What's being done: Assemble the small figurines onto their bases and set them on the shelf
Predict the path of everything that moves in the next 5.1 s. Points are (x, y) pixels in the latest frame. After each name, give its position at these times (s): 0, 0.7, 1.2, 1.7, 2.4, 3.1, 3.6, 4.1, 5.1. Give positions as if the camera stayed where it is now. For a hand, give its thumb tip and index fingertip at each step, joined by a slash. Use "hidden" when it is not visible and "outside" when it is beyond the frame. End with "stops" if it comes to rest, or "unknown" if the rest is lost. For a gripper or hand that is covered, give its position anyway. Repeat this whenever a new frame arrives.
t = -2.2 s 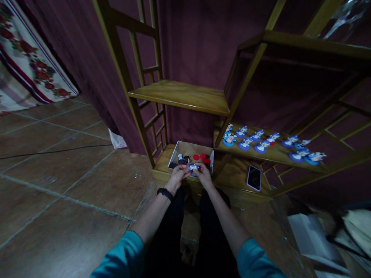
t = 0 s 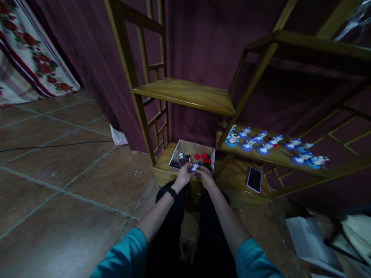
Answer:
purple and white figurine with purple base: (195, 167) (200, 167) (204, 169) (204, 169) (199, 166) (197, 167) (195, 169) stops
left hand: (195, 174)/(194, 167) (195, 174)/(199, 167) (196, 176)/(202, 168) (195, 175)/(202, 168) (198, 173)/(200, 161) (197, 168)/(198, 166) (195, 168)/(196, 167) stops
right hand: (196, 170)/(195, 166) (199, 172)/(200, 167) (202, 174)/(203, 167) (202, 174)/(203, 168) (201, 170)/(201, 168) (200, 170)/(200, 164) (197, 171)/(197, 167) (198, 169)/(197, 165) (198, 169)/(197, 169)

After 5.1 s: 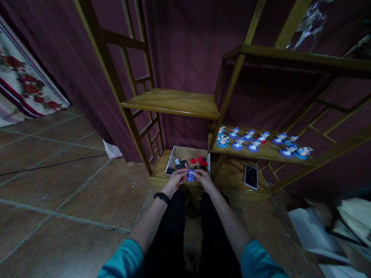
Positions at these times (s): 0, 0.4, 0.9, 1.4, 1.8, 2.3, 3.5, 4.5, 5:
left hand: (189, 172)/(189, 171) (191, 175)/(190, 173) (192, 175)/(191, 171) (194, 177)/(193, 173) stops
right hand: (193, 173)/(193, 173) (195, 172)/(195, 173) (194, 174)/(195, 173) (193, 174)/(194, 173) (205, 179)/(203, 178) (297, 127)/(292, 125) (264, 136)/(258, 132) (274, 134)/(269, 129) (291, 150)/(284, 146)

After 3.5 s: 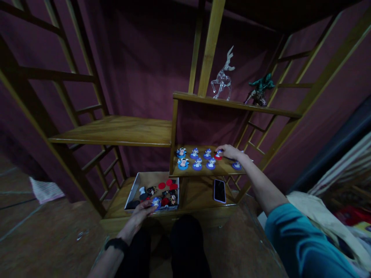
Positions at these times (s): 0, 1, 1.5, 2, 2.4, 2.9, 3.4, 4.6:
right hand: (220, 155)/(215, 152) (226, 153)/(222, 149) (240, 165)/(235, 161) (238, 165)/(234, 162) (238, 165)/(233, 159) (166, 207)/(165, 199) (160, 206)/(160, 202) (162, 204)/(163, 202)

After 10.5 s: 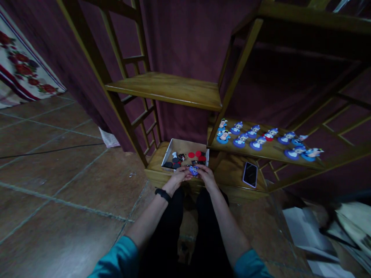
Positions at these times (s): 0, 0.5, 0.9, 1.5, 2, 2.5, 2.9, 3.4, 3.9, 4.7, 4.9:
purple and white figurine with purple base: (193, 171) (192, 167) (192, 163) (192, 164) (194, 163) (193, 165) stops

